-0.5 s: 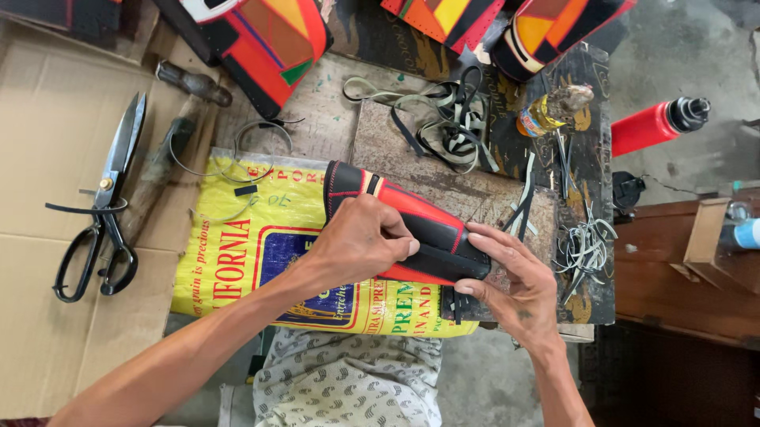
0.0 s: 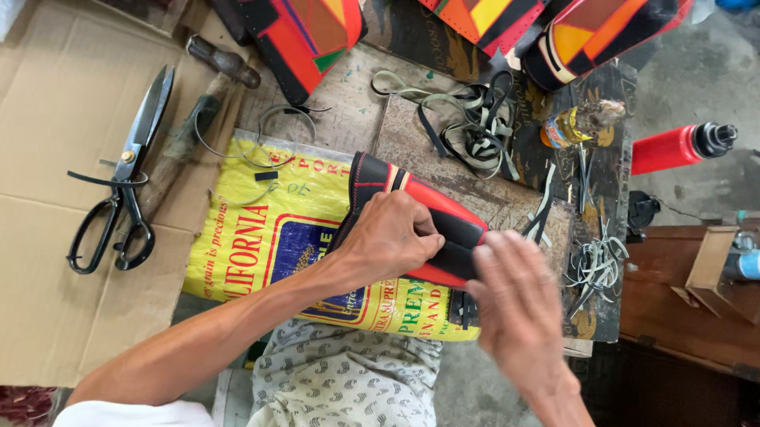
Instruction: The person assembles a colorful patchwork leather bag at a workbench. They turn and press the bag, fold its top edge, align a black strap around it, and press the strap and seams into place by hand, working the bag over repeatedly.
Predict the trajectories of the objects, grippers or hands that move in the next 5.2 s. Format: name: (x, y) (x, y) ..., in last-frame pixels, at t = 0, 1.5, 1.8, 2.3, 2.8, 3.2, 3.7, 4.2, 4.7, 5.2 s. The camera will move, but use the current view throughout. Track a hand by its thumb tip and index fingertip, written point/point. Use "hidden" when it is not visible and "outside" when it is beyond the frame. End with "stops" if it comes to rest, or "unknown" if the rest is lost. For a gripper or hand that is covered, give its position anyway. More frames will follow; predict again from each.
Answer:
black leather strap: (449, 244) (414, 243) (414, 243) (413, 237) (398, 232) (388, 227) stops
left hand: (438, 241)/(431, 239) (378, 230)/(374, 228) (377, 232)/(374, 231) (381, 228)/(377, 225) (381, 228)/(376, 224) (369, 221)/(364, 226) (358, 219)/(361, 221) (360, 219)/(361, 221) (360, 222)/(355, 223) (376, 223)/(359, 188)
right hand: (468, 282)/(482, 243) (463, 297)/(470, 256) (456, 297)/(464, 253) (429, 286)/(442, 233) (405, 283)/(411, 227) (400, 277)/(402, 222) (400, 277)/(402, 224) unknown

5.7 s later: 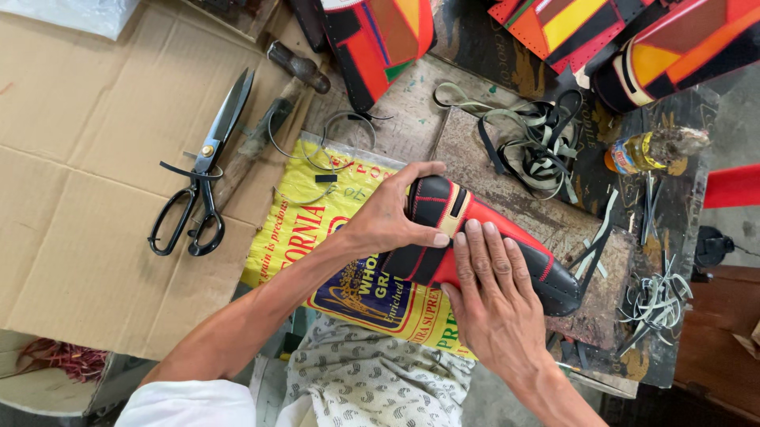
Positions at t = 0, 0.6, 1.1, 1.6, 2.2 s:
red and black patchwork leather bag: (477, 247) (471, 247) (472, 267) stops
black leather strap: (451, 244) (468, 254) (464, 270) stops
left hand: (447, 242)/(445, 168) (426, 234)/(420, 186) (412, 211)/(429, 216) (470, 244)/(496, 245) (432, 239)/(457, 238)
right hand: (446, 286)/(462, 234) (522, 307)/(534, 270) (568, 306)/(594, 262) (561, 255)/(563, 227) (534, 249)/(543, 216)

